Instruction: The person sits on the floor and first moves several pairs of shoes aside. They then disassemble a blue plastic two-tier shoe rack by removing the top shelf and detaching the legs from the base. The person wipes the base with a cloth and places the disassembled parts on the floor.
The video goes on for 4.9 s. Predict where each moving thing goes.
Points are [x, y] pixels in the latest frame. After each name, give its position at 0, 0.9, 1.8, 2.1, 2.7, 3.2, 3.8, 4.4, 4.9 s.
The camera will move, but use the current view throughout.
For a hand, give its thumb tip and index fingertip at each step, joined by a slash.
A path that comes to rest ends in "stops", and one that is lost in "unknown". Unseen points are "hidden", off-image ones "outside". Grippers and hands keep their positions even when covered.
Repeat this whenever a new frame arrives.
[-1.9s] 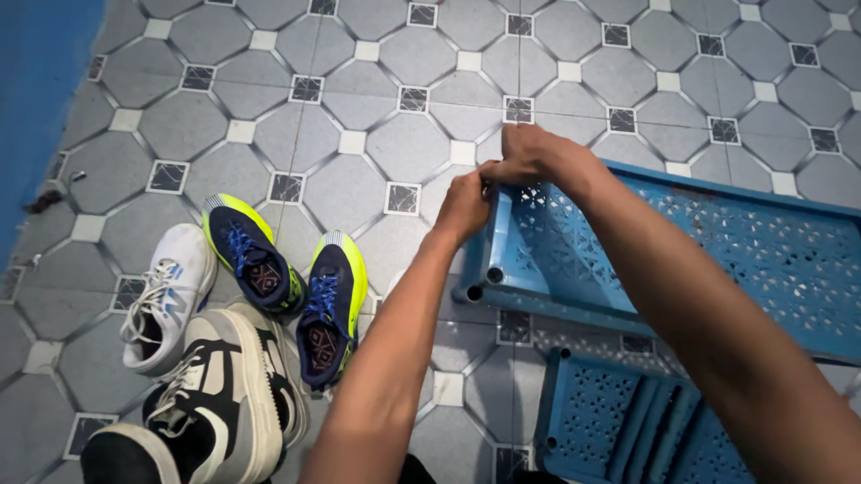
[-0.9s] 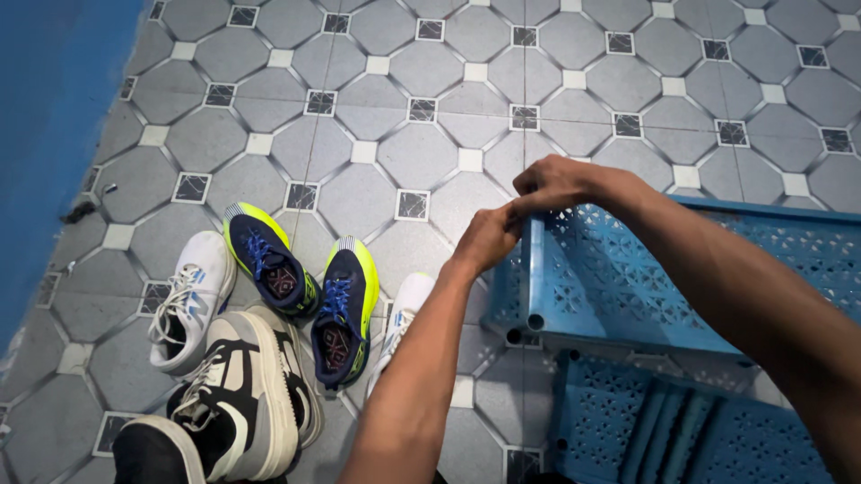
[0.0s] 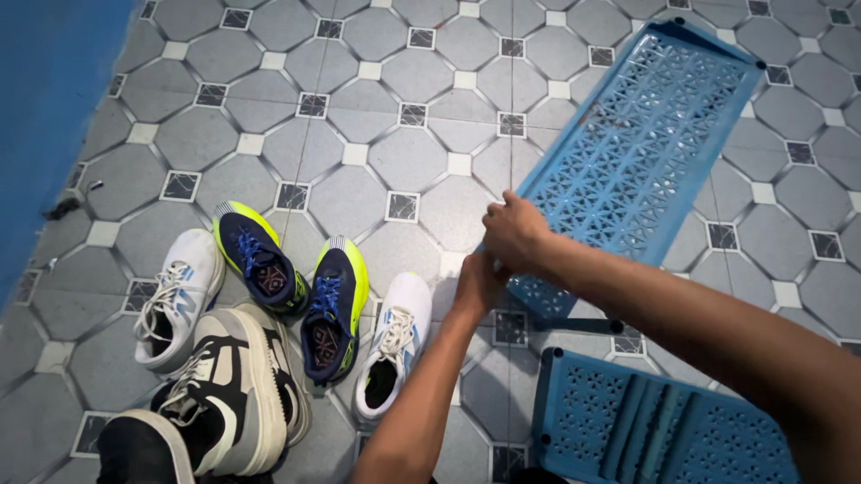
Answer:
blue perforated shelf with rust stain: [630, 168] [639, 175] [640, 164] [626, 190] [608, 191] [621, 207] [666, 184] [718, 281] [667, 283]
blue perforated base shelf with feet: [545, 289] [554, 252] [504, 136] [509, 171] [509, 160] [507, 173] [516, 146] [512, 286] [554, 312]
blue plastic tube leg: hidden hidden [529, 221] [530, 271] [504, 291] [522, 292] [495, 226] [487, 182] hidden
blue plastic tube leg: [581, 324] [597, 335] [535, 298] [510, 316] [473, 300] [531, 327] [522, 298] [484, 321] [467, 308]
blue plastic tube leg: hidden hidden [609, 36] [610, 70] [611, 62] [624, 77] [663, 49] hidden hidden
blue plastic tube leg: hidden hidden [594, 110] [577, 131] [577, 113] [595, 131] [642, 123] hidden hidden
left hand: [509, 263]/[503, 254] [529, 279]/[521, 280] [566, 236]/[572, 220] [567, 295]/[571, 278] [544, 318]/[541, 302] [549, 305]/[544, 288] [505, 239]/[519, 222] [505, 188]/[501, 183] [456, 170]/[473, 191]
right hand: [506, 260]/[507, 243] [526, 284]/[528, 264] [577, 248]/[582, 223] [579, 296]/[592, 291] [568, 319]/[561, 309] [568, 314]/[563, 290] [655, 267]/[626, 257] [580, 144]/[541, 129] [517, 157]/[503, 137]

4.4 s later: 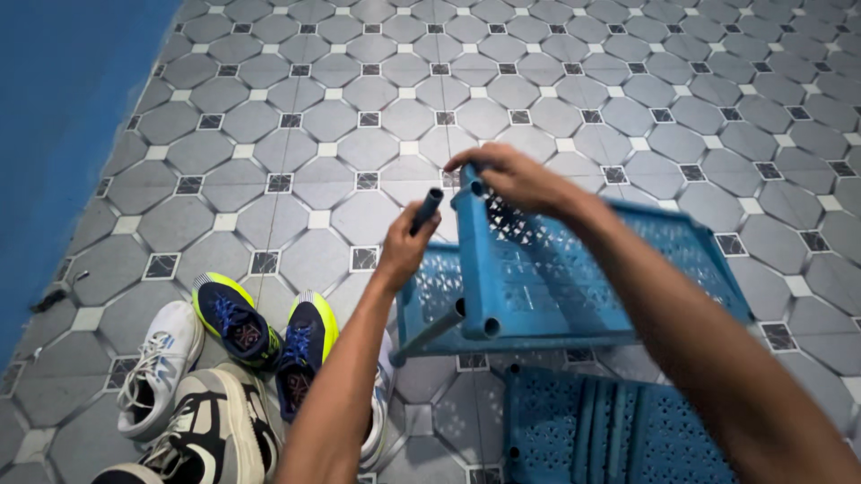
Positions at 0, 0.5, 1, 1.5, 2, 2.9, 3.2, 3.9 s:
blue perforated shelf with rust stain: [599, 266] [586, 280] [561, 266] [556, 263] [571, 253] [589, 251] [581, 250] [570, 251]
blue perforated base shelf with feet: [451, 298] [491, 317] [531, 335] [530, 330] [538, 311] [543, 310] [539, 308] [530, 311]
blue plastic tube leg: [430, 332] [419, 325] [410, 320] [402, 315] [409, 283] stops
blue plastic tube leg: hidden hidden [672, 341] [689, 348] [692, 348] [700, 339] [695, 337] [692, 334]
left hand: [437, 219]/[435, 215] [399, 209]/[418, 226] [414, 228]/[424, 238] [407, 202]/[421, 220] [397, 222]/[416, 243] [415, 231]/[415, 220] [434, 209]/[431, 176] [426, 200]/[426, 180]
right hand: [477, 175]/[446, 167] [444, 192]/[430, 177] [617, 207]/[632, 181] [708, 279]/[701, 282] [721, 278]/[713, 283] [740, 275]/[736, 284] [737, 274]/[732, 284] [729, 272]/[720, 277]

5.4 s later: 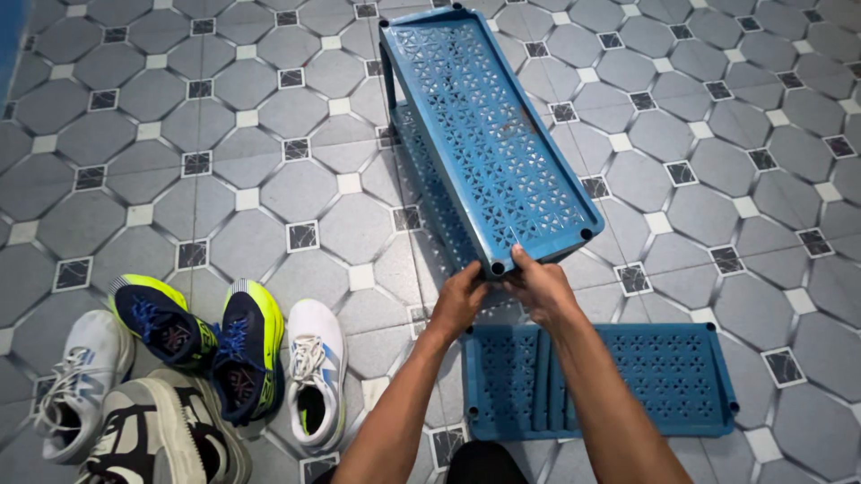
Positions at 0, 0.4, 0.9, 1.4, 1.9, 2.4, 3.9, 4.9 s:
blue perforated shelf with rust stain: [487, 134] [489, 138] [472, 125] [473, 128] [498, 128] [536, 149] [541, 153] [523, 164]
blue perforated base shelf with feet: [437, 202] [436, 202] [415, 191] [411, 184] [430, 180] [465, 199] [466, 267] [419, 229]
blue plastic tube leg: [389, 78] [388, 82] [376, 72] [376, 67] [425, 64] [482, 72] [507, 62] [525, 60]
blue plastic tube leg: hidden hidden hidden hidden hidden hidden [430, 266] [381, 234]
left hand: [489, 284]/[489, 271] [482, 285]/[482, 268] [467, 278]/[465, 265] [459, 281]/[455, 281] [447, 275]/[446, 265] [442, 276]/[445, 256] [522, 296]/[520, 278] [445, 300]/[447, 292]
right hand: [518, 249]/[507, 262] [521, 251]/[506, 260] [457, 270]/[443, 253] [457, 275]/[461, 261] [442, 273]/[457, 263] [445, 274]/[448, 260] [538, 299]/[511, 290] [468, 304]/[472, 291]

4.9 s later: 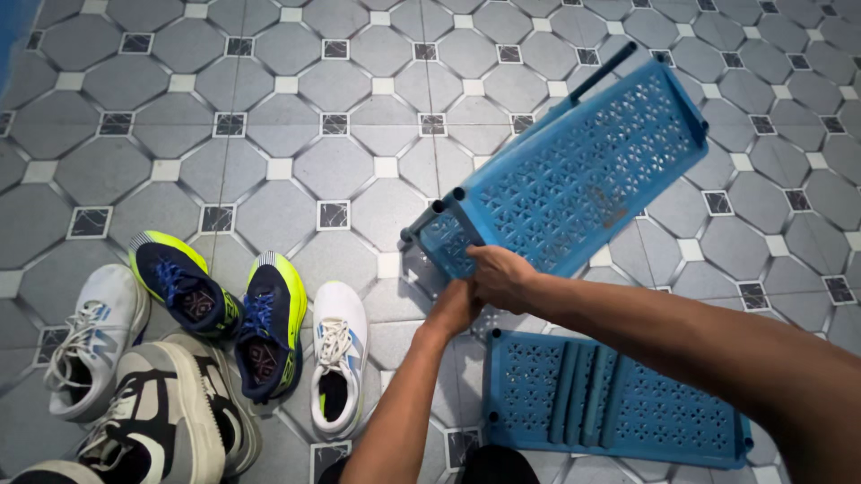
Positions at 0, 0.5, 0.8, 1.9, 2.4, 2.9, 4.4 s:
blue perforated shelf with rust stain: [581, 175] [584, 184] [618, 160] [641, 324] [661, 338] stops
blue perforated base shelf with feet: [464, 222] [472, 216] [494, 207] [509, 207] [522, 196] [520, 179] [516, 181]
blue plastic tube leg: hidden hidden [621, 109] [623, 132] [637, 118] stops
blue plastic tube leg: [603, 71] [561, 84] [569, 80] [576, 85] [584, 75] stops
blue plastic tube leg: hidden hidden [462, 269] [450, 267] [459, 267] [467, 257] [498, 219]
blue plastic tube leg: [422, 221] [413, 235] [400, 217] [393, 210] [406, 201] stops
left hand: [481, 296]/[484, 289] [482, 290]/[488, 260] [465, 275]/[469, 257] [459, 272]/[455, 251] [454, 294]/[446, 252] [449, 268]/[442, 237] [466, 284]/[436, 235]
right hand: [508, 305]/[513, 293] [503, 284]/[509, 273] [556, 279]/[568, 276] [538, 338]/[549, 334] [476, 282]/[495, 257] [451, 243]/[451, 260] [480, 220]/[479, 228]

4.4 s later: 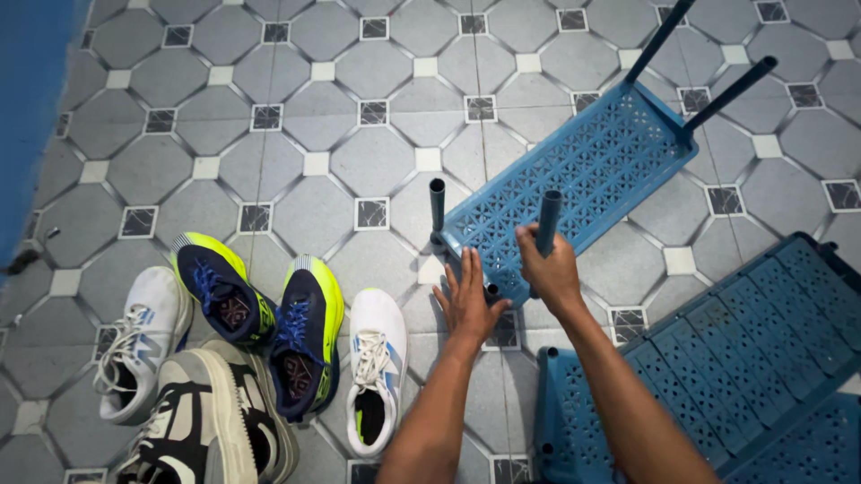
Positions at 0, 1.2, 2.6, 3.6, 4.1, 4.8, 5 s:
blue perforated base shelf with feet: [568, 188] [574, 208] [571, 186] [524, 228] [532, 218] [478, 231] [478, 232]
blue plastic tube leg: [728, 95] [728, 95] [719, 85] [716, 171] [720, 206] [649, 288] [645, 288]
blue plastic tube leg: [659, 39] [659, 39] [647, 30] [666, 94] [704, 113] [664, 184] [664, 181]
blue plastic tube leg: [545, 235] [576, 388] stops
blue plastic tube leg: [437, 208] [437, 208] [469, 159] [591, 399] [616, 385] stops
left hand: [507, 303]/[472, 246] [462, 289]/[421, 258] [475, 246]/[436, 221] [414, 276]/[388, 250] [507, 245]/[498, 208] [596, 296]/[596, 240] [600, 304]/[606, 246]
right hand: [523, 233]/[522, 241] [492, 269]/[505, 245] [450, 173]/[462, 183] [587, 353]/[606, 346] [688, 213]/[752, 194] [631, 263]/[620, 287] [628, 260]/[618, 289]

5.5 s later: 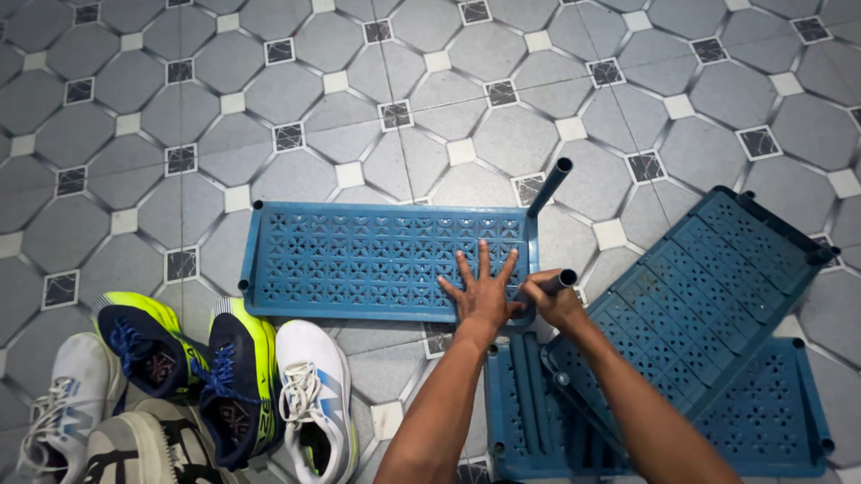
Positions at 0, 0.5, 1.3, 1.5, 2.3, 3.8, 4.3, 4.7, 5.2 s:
blue perforated base shelf with feet: [390, 262] [390, 262] [390, 262] [390, 262] [390, 262] [390, 262] [388, 268] [383, 268] [376, 238]
blue plastic tube leg: [548, 286] [554, 284] [531, 364] [528, 373] [537, 392] hidden hidden hidden hidden
blue plastic tube leg: [549, 188] [549, 188] [549, 188] [549, 188] [545, 185] [521, 386] [530, 388] [537, 404] [537, 404]
left hand: [522, 311]/[515, 252] [523, 307]/[514, 246] [501, 310]/[500, 270] [492, 329]/[489, 294] [533, 274]/[517, 219] [461, 340]/[453, 307] [433, 353]/[428, 309] [422, 334]/[440, 299] [450, 298]/[462, 264]
right hand: [521, 284]/[525, 299] [528, 260]/[530, 285] [522, 382]/[541, 363] [509, 398]/[533, 373] [528, 189]/[539, 176] [508, 396]/[536, 384] [524, 386]/[537, 380] [514, 309]/[536, 295] [561, 263]/[538, 260]

